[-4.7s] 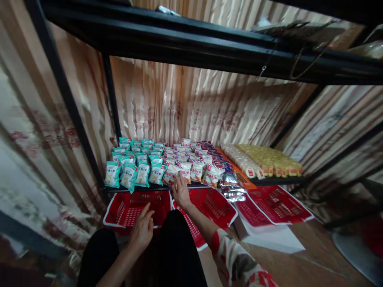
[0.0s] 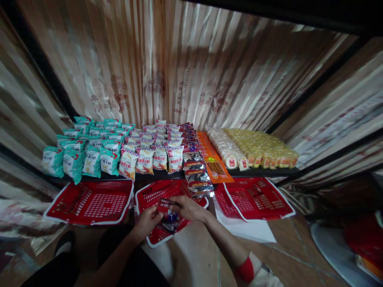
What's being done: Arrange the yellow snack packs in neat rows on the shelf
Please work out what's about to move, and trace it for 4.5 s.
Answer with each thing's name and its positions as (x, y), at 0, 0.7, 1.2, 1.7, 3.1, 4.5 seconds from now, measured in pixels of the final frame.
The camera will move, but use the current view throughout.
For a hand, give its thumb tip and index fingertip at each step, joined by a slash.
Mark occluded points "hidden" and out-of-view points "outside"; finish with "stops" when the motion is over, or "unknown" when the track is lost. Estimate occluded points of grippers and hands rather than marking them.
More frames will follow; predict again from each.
purple and silver foil snack pack: (169, 215) (190, 179) (202, 154) (193, 152) (190, 147) hidden
left hand: (163, 213)/(164, 212) (183, 177)/(184, 178) (197, 178)/(197, 165) (194, 175)/(197, 166) (187, 177)/(193, 168) (137, 209)/(146, 203)

